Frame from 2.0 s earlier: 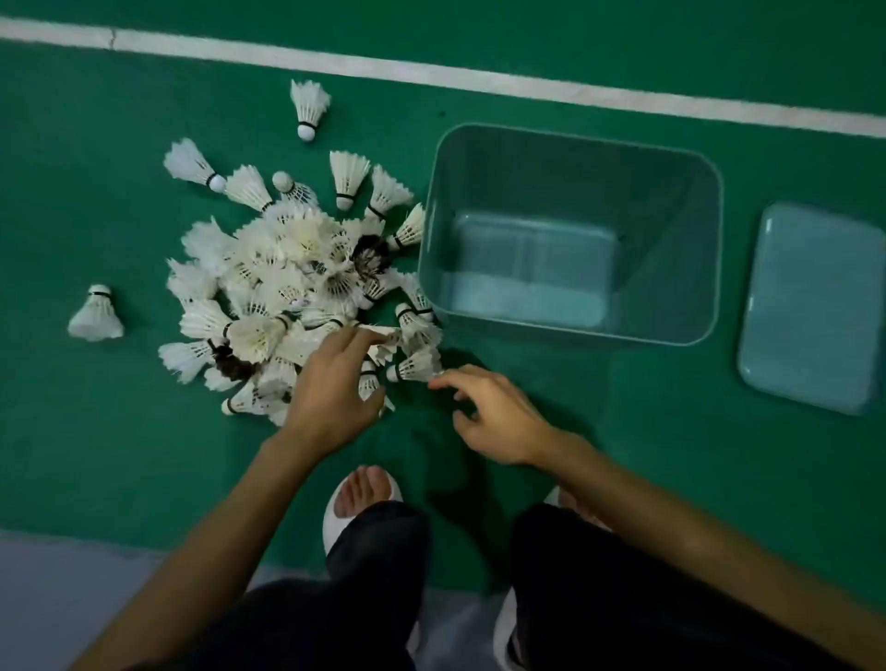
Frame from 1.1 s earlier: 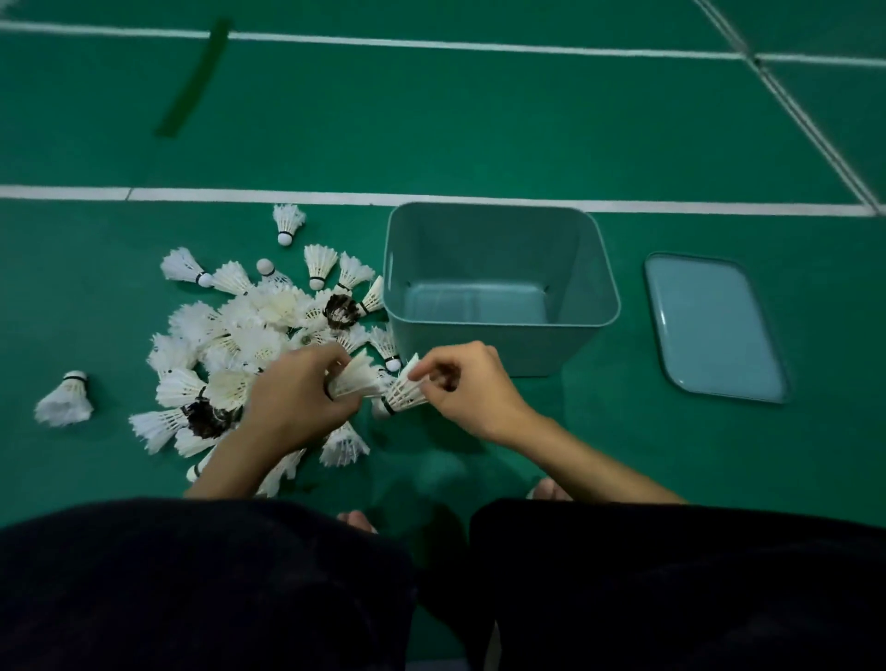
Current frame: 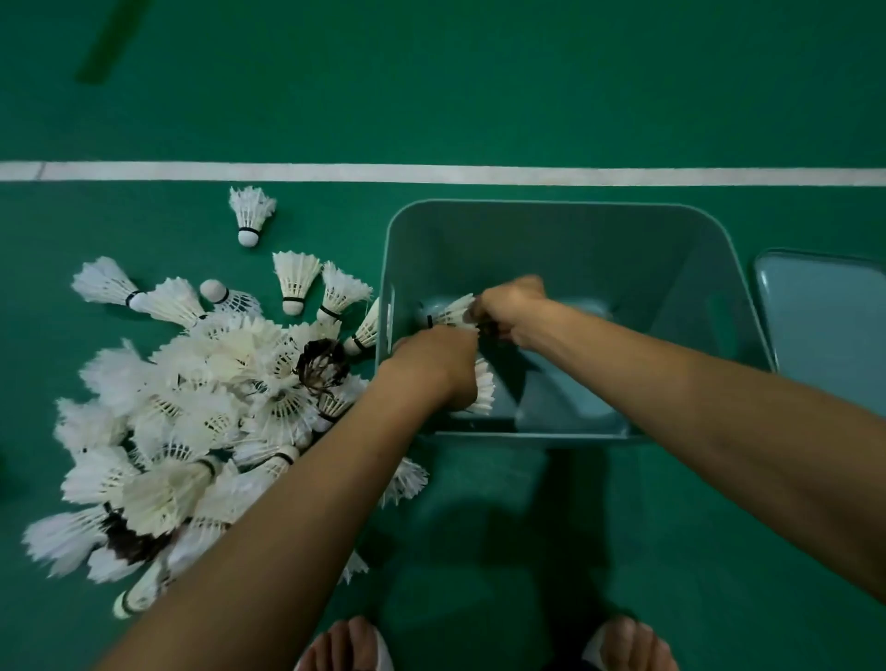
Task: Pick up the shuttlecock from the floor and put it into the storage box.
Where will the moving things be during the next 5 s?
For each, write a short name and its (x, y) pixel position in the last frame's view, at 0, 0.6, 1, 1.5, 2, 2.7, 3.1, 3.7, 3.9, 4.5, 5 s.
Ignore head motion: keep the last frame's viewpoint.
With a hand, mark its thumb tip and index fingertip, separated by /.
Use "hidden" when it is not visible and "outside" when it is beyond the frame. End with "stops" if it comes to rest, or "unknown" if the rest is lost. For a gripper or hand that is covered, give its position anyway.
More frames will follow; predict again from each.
cream feather shuttlecock: (454, 314) (464, 318) (473, 321) (450, 320) (474, 391) stops
cream feather shuttlecock: (478, 386) (503, 343) (526, 330) (472, 315) (508, 365) stops
black feather shuttlecock: (320, 364) (320, 364) (320, 364) (320, 364) (320, 364) (320, 364) (320, 364) (353, 362) (322, 391) (356, 434) (408, 316)
white feather shuttlecock: (404, 479) (404, 479) (404, 479) (404, 479) (404, 479) (404, 479) (404, 479) (391, 513) (362, 552) (365, 604) (653, 397)
white feather shuttlecock: (394, 412) (394, 412) (394, 412) (394, 412) (394, 412) (394, 412) (394, 412) (394, 412) (394, 412) (391, 456) (494, 336)
left hand: (453, 377)/(458, 372) (486, 353)/(482, 342) (469, 364)/(465, 350) (460, 363)/(462, 365) (467, 408)/(466, 384) (334, 438)/(362, 427) (352, 425)/(287, 384) (366, 378)/(337, 362) (359, 404)/(325, 399) (390, 452)/(360, 436) (473, 319)/(424, 332)
right hand: (462, 324)/(476, 314) (502, 321)/(517, 331) (545, 326)/(548, 325) (483, 320)/(494, 313) (623, 359)/(653, 366) (498, 533)/(500, 559) (361, 558)/(356, 461) (357, 567)/(370, 519) (351, 560)/(355, 530) (356, 589)/(352, 584) (700, 375)/(724, 366)

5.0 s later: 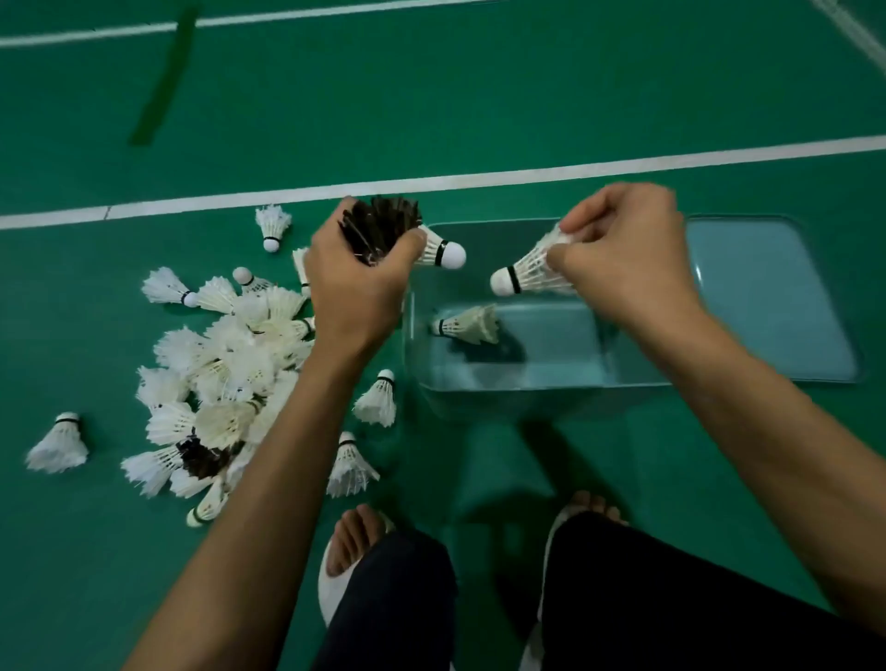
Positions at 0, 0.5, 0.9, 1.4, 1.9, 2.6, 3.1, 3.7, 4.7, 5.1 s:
black feather shuttlecock: (379, 228) (494, 319) (500, 336) (488, 305) (496, 305) (488, 352) (504, 334) (548, 323) (551, 307) (551, 317)
white feather shuttlecock: (533, 270) (521, 320) (515, 314) (497, 313) stops
white feather shuttlecock: (438, 249) (491, 371) (485, 378) (502, 351) (515, 357) (515, 308) stops
left hand: (418, 229)/(393, 246) (504, 341)/(487, 341) (503, 351)/(488, 351) (505, 322)/(493, 329) (524, 316)/(518, 318) (481, 359)/(474, 342) (509, 353)/(493, 332) (519, 342)/(496, 340) (477, 312)/(472, 301) (458, 300)/(466, 286)
right hand: (555, 250)/(560, 238) (531, 293)/(537, 292) (522, 295)/(531, 294) (532, 286)/(539, 285) (526, 363)/(528, 351) (521, 298)/(530, 302) (537, 282)/(549, 287) (560, 312)/(570, 323) (557, 275)/(566, 282) (567, 279)/(568, 290)

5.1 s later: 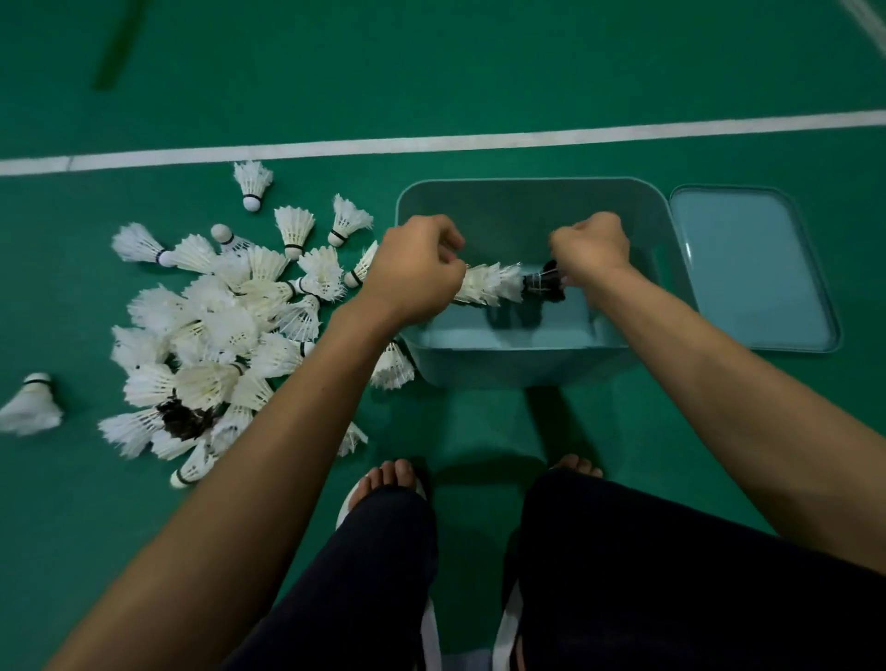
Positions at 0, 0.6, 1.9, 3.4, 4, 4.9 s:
white feather shuttlecock: (392, 367) (376, 361) (386, 218) (554, 271) (556, 275) (558, 280)
white feather shuttlecock: hidden hidden (295, 253) (503, 285) (522, 284) (572, 278)
bluish-white shuttlecock: (352, 439) (352, 439) (339, 297) (472, 324) (497, 325) (461, 329)
left hand: (451, 258)/(459, 245) (306, 438)/(327, 395) (316, 266)/(328, 279) (490, 302)/(479, 300) (543, 263)/(531, 304) (476, 308)/(482, 289)
right hand: (561, 242)/(561, 253) (378, 398)/(368, 339) (401, 226)/(431, 194) (575, 256)/(577, 260) (547, 296)/(546, 291) (573, 277)/(568, 275)

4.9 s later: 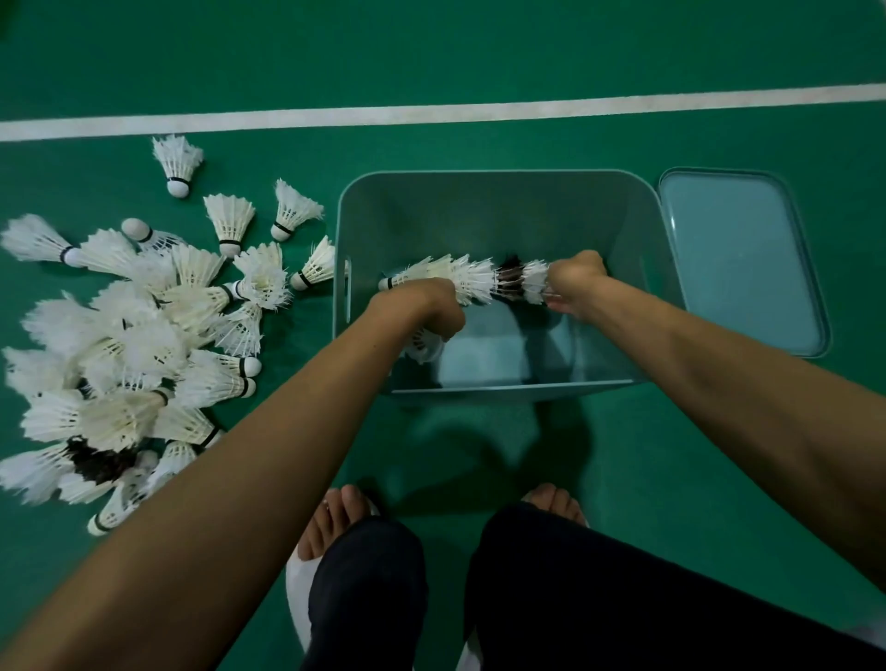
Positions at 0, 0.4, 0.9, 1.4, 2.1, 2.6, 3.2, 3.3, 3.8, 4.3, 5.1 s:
bluish-white shuttlecock: (422, 346) (429, 345) (495, 292) (414, 336) (401, 343) (401, 343) (401, 343) (401, 343) (401, 343) (401, 343) hidden
white feather shuttlecock: (223, 510) (223, 510) (223, 510) (223, 510) (223, 510) (223, 510) (274, 489) (275, 479) (366, 394) (472, 295) (433, 337)
cream feather shuttlecock: hidden hidden hidden hidden hidden hidden hidden hidden (227, 367) (365, 301) (440, 313)
frayed white shuttlecock: hidden hidden hidden hidden hidden (165, 475) (210, 445) (207, 446) (139, 343) (319, 227) (417, 236)
left hand: (440, 322)/(448, 296) (447, 315)/(452, 314) (475, 243)/(444, 274) (366, 221)/(389, 217) (258, 402)/(269, 386) (133, 502)/(119, 498) (210, 458)/(190, 454) (193, 456)/(188, 452) (130, 353)/(155, 390) (291, 225)/(296, 268) (386, 228)/(390, 244)
right hand: (550, 280)/(546, 277) (557, 268)/(564, 265) (472, 266)/(482, 304) (440, 329)/(435, 328) (435, 288)/(442, 295) (165, 479)/(194, 473) (287, 502)/(271, 435) (293, 497)/(275, 446) (256, 396)/(238, 391) (481, 277)/(490, 294) (450, 309)/(447, 319)

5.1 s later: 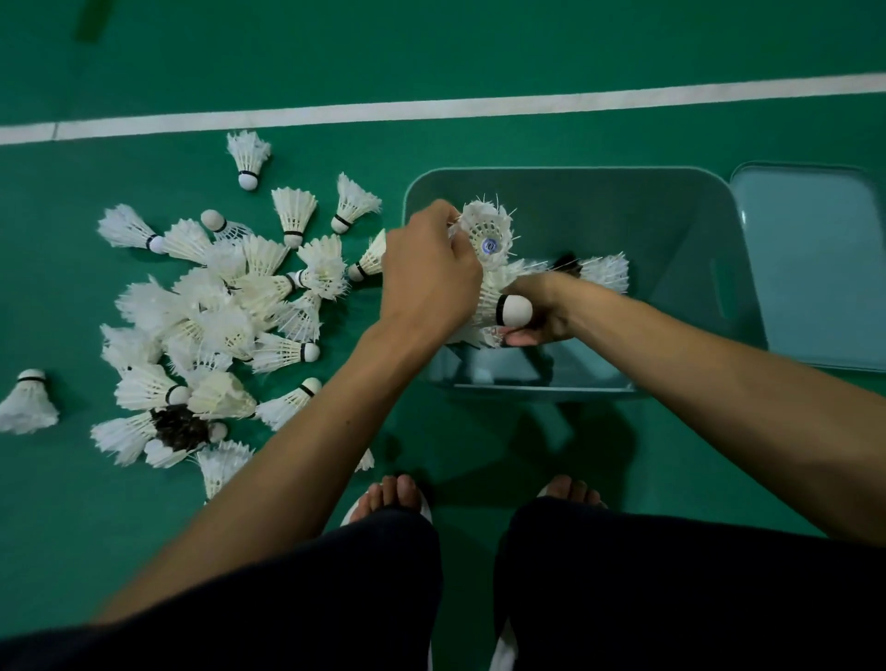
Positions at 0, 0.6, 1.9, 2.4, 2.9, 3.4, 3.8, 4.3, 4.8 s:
cream feather shuttlecock: (496, 309) (512, 321) stops
frayed white shuttlecock: (483, 232) (527, 291) (517, 271) (582, 308) (563, 318) (522, 318) (521, 327) stops
cream feather shuttlecock: (364, 461) (364, 461) hidden hidden hidden hidden hidden (327, 458) (354, 395)
white feather shuttlecock: (223, 466) (223, 466) (223, 466) (223, 466) (223, 466) (223, 466) (223, 466) (237, 456) (270, 448)
left hand: (452, 224)/(454, 239) (527, 296)/(499, 308) (483, 275)/(489, 255) (512, 302)/(514, 305) (476, 342)/(484, 345) (478, 334)/(486, 336) (481, 296)/(511, 268) (238, 487)/(222, 473) (272, 475)/(233, 456)
right hand: (503, 304)/(500, 314) (550, 326)/(544, 312) (550, 279)/(564, 310) (596, 299)/(606, 297) (562, 301)/(585, 297) (530, 306)/(536, 305) (562, 225)/(565, 276) (324, 495)/(316, 485) (385, 433)/(341, 413)

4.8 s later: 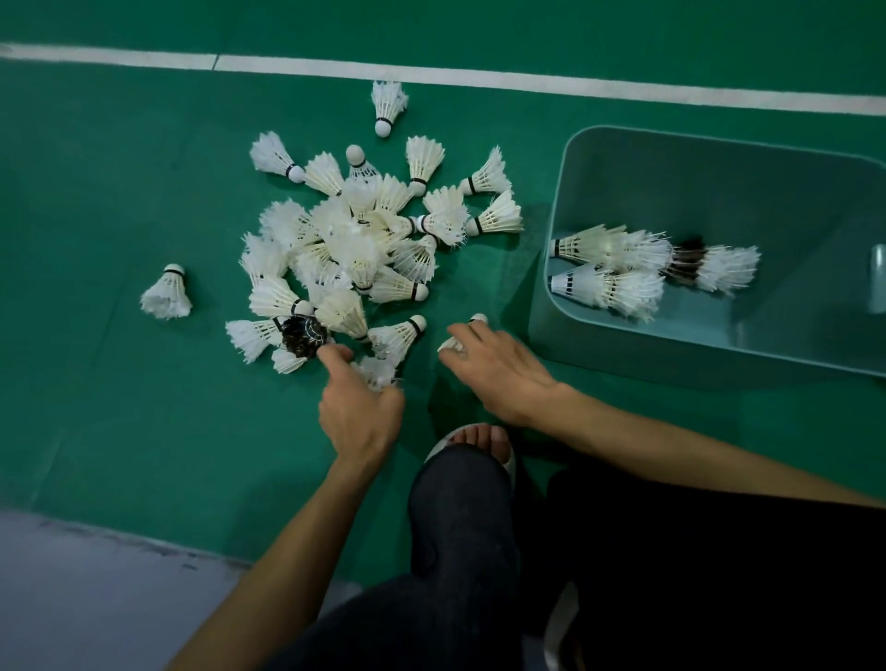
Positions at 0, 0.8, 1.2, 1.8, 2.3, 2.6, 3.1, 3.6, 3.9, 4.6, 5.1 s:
cream feather shuttlecock: (461, 336) (530, 180) (696, 267) (650, 302) (661, 299) (670, 297) (687, 292) stops
white feather shuttlecock: (396, 339) (467, 206) (655, 200) (657, 277) (708, 312) (734, 324) (724, 312) (708, 301) (679, 310) (692, 309) (701, 309)
white feather shuttlecock: (374, 371) (445, 243) (621, 219) (649, 254) (671, 281) (683, 296) hidden hidden hidden (725, 265) (731, 312)
left hand: (384, 389)/(354, 363) (469, 228)/(466, 253) (644, 207)/(624, 223) (633, 258)/(620, 269) (687, 289)/(693, 293) (735, 288)/(712, 290) (622, 311)/(609, 273) (602, 297)/(618, 283) (601, 297)/(618, 280) (721, 305)/(721, 243) (634, 326)/(632, 324)
right hand: (489, 374)/(451, 348) (533, 212)/(540, 219) (738, 245)/(730, 247) (665, 292)/(671, 286) (700, 282)/(667, 250) (714, 313)/(717, 295) (761, 281)/(776, 270) (740, 269)/(755, 263) (700, 301)/(692, 295) (732, 283)/(744, 299) (739, 304)/(735, 298)

